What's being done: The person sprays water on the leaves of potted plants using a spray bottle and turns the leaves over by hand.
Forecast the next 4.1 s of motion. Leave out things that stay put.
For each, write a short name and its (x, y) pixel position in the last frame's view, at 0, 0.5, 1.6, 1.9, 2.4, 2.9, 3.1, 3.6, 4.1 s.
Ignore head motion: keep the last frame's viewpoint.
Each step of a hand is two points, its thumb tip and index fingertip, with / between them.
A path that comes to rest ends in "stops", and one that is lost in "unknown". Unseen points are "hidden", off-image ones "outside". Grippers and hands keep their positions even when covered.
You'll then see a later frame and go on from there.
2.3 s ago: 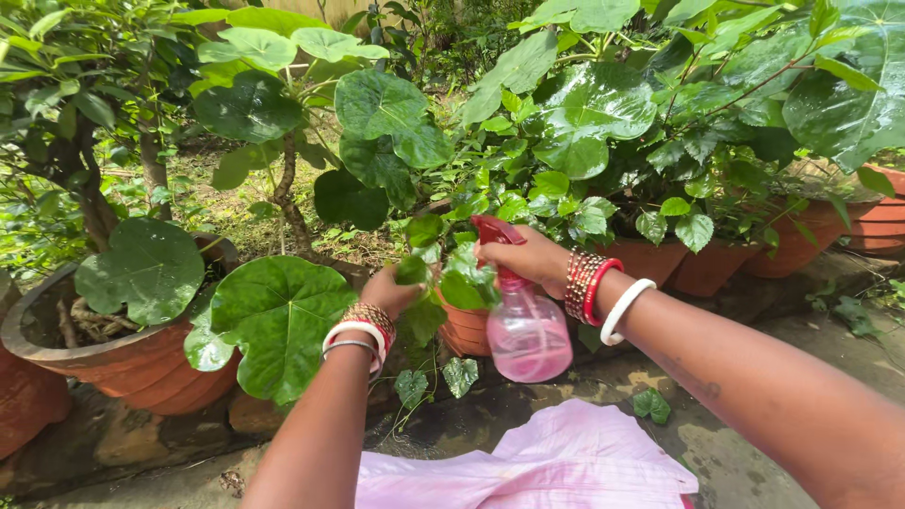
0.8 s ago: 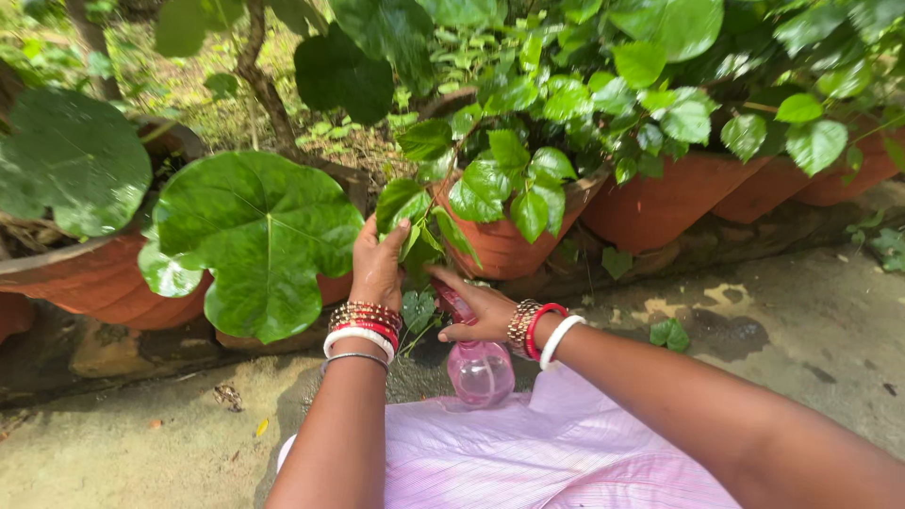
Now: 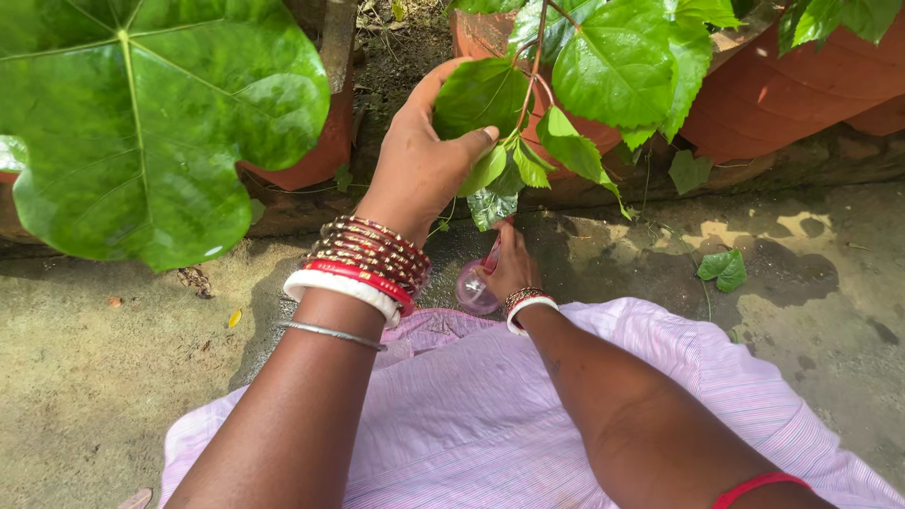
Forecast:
pink spray bottle: (478, 286) (578, 238) stops
leafy hibiscus branch: (534, 99) (543, 66) outside outside outside outside outside outside outside
left hand: (493, 135)/(477, 65) (498, 112)/(504, 74) outside outside outside outside outside outside outside
right hand: (476, 271)/(496, 227) (484, 256)/(499, 208) outside outside outside outside outside outside outside

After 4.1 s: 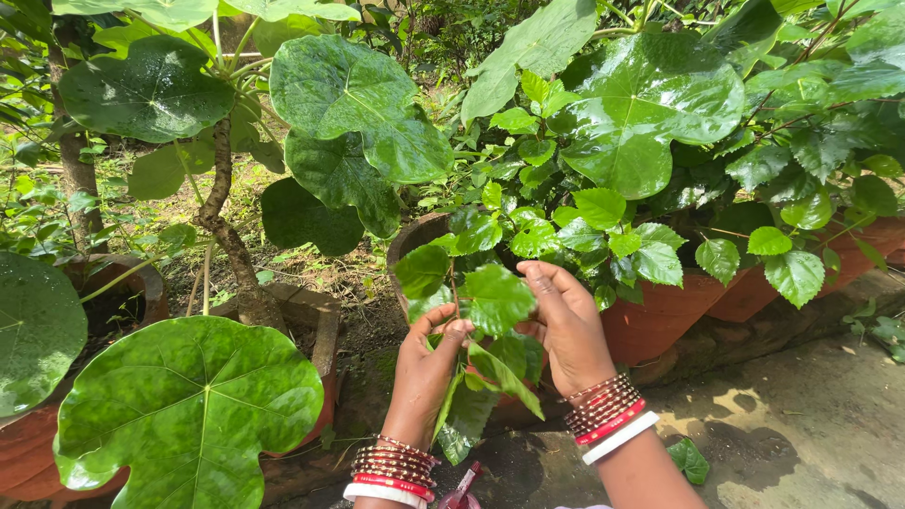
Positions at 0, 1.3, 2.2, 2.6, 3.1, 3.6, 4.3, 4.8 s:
leafy hibiscus branch: (474, 318) (488, 334) (470, 314) (475, 328) (480, 314) (478, 317) (467, 318) (463, 307)
left hand: (465, 324)/(457, 309) (426, 299)/(423, 290) (452, 301)/(469, 299) (471, 332)/(435, 283) (497, 327)/(486, 324) (468, 322)/(459, 310) (431, 294)/(438, 278) (473, 348)/(432, 260)
right hand: (530, 278)/(518, 272) (506, 343)/(492, 326) (471, 310)/(468, 289) (538, 270)/(528, 264) (514, 304)/(502, 305) (489, 325)/(481, 312) (545, 272)/(497, 288) (486, 317)/(481, 297)

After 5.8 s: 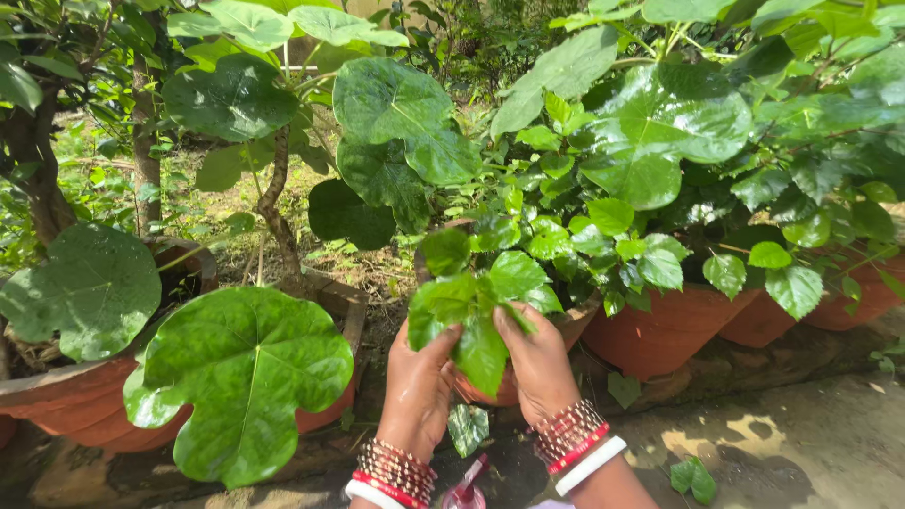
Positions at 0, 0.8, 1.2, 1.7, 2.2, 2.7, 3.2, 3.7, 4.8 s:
leafy hibiscus branch: (474, 304) (473, 328) (472, 327) (478, 331) (470, 324) (473, 328) (466, 329) (458, 322) (449, 326)
left hand: (458, 327)/(445, 299) (461, 376)/(459, 364) (472, 382)/(469, 365) (429, 347)/(433, 335) (439, 354)/(431, 321) (450, 357)/(452, 333) (422, 332)/(433, 325) (477, 369)/(479, 362) (512, 352)/(503, 349)
right hand: (496, 314)/(489, 297) (476, 386)/(468, 384) (496, 367)/(497, 356) (512, 355)/(510, 343) (467, 343)/(473, 334) (454, 351)/(460, 341) (490, 332)/(486, 331) (529, 336)/(529, 329) (522, 338)/(523, 333)

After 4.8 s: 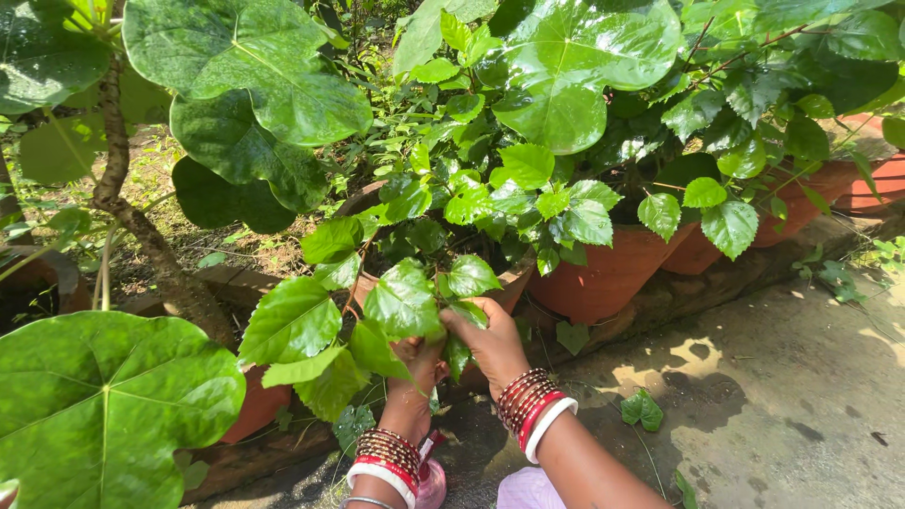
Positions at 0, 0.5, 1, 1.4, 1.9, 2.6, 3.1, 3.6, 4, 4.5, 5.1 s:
left hand: (444, 329)/(434, 327) (451, 326)/(451, 317) (412, 318)/(396, 296) (385, 313)/(384, 289) (412, 363)/(409, 333) (430, 313)/(406, 292) (413, 334)/(410, 321) (420, 299)/(405, 282) (428, 334)/(426, 322) (422, 333)/(422, 320) (433, 336)/(423, 327)
right hand: (451, 313)/(454, 305) (461, 305)/(455, 303) (461, 310)/(467, 267) (430, 334)/(433, 289) (452, 301)/(443, 307) (478, 293)/(477, 284) (436, 321)/(429, 299) (455, 305)/(449, 298) (454, 303)/(444, 299) (443, 320)/(431, 320) (443, 323)/(438, 318)

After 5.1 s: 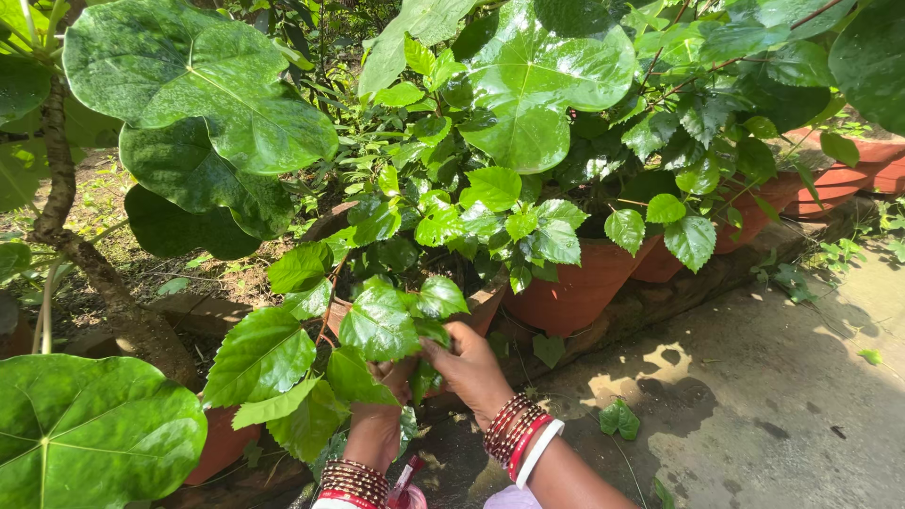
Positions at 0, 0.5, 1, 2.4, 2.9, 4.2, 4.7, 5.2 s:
leafy hibiscus branch: (337, 331) (346, 327) (339, 336) (351, 331) (329, 323) (380, 353) (380, 345) (379, 356)
left hand: (414, 356)/(404, 347) (386, 358)/(389, 339) (417, 351)/(407, 332) (419, 378)/(413, 355) (283, 413)/(288, 378) (360, 437)/(361, 426) stops
right hand: (424, 342)/(419, 338) (456, 322)/(447, 319) (427, 353)/(422, 344) (427, 351)/(431, 331) (419, 370)/(410, 350) (394, 410)/(395, 408) (402, 403)/(411, 399) (400, 423)/(399, 425)

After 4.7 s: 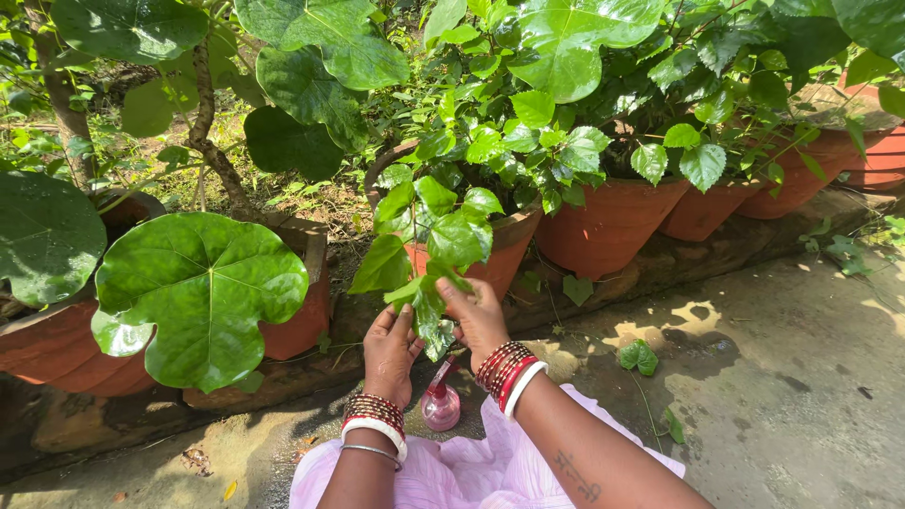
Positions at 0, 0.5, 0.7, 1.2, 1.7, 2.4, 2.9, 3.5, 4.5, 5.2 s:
left hand: (407, 309)/(411, 302) (411, 309)/(410, 302) (414, 309)/(409, 302) (433, 314)/(431, 303) (395, 294)/(397, 283) (406, 303)/(411, 298) (399, 302)/(397, 290) (399, 302)/(401, 292) (402, 299)/(406, 295) (388, 302)/(396, 301)
right hand: (442, 286)/(449, 287) (439, 306)/(438, 310) (437, 299)/(439, 299) (443, 272)/(432, 274) (446, 269)/(432, 275) (427, 285)/(422, 279) (459, 262)/(446, 266) (447, 271)/(453, 253) (441, 288)/(437, 287) (449, 281)/(445, 287)

